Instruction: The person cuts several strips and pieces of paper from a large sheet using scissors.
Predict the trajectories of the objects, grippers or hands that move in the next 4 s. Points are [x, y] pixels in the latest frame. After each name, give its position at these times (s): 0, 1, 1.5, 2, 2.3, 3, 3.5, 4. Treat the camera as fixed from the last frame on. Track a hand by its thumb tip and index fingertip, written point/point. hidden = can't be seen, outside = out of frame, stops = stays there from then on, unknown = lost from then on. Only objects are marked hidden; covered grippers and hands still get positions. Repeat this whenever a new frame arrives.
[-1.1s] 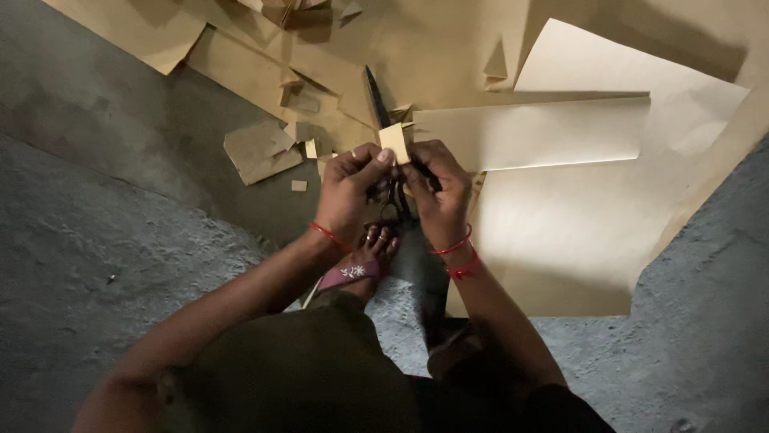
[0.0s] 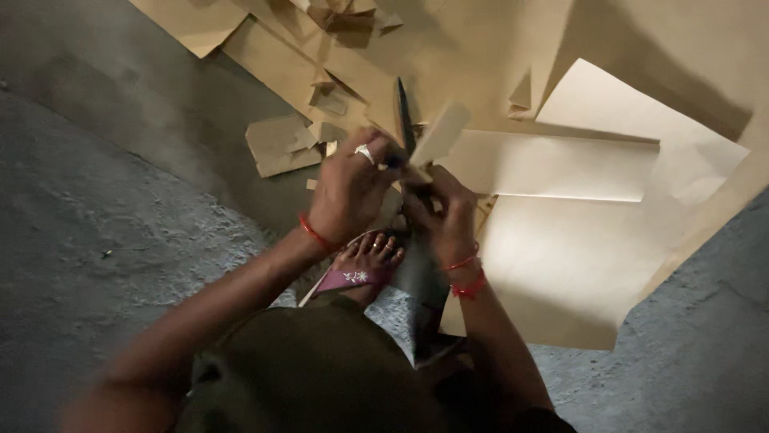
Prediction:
small folded tan paper strip: [433, 142] [352, 141] [248, 28] [326, 92] [318, 109] hidden hidden hidden
creased brown paper strip: hidden [300, 1] [303, 5] [336, 116] [330, 132] hidden hidden hidden
bent brown paper strip: hidden outside outside outside outside outside [327, 34] [351, 113]
left hand: [394, 171]/[394, 161] [349, 143]/[360, 140] [252, 39]/[233, 29] [318, 97]/[339, 88] [296, 97]/[332, 102] [280, 77]/[293, 72] [300, 52]/[337, 13] [343, 111]/[348, 103]
right hand: [407, 191]/[412, 174] [370, 161]/[355, 147] [342, 37]/[325, 8] [333, 95]/[335, 76] [329, 105]/[321, 82] [360, 7]/outside [362, 75]/[361, 63] [373, 120]/[362, 113]

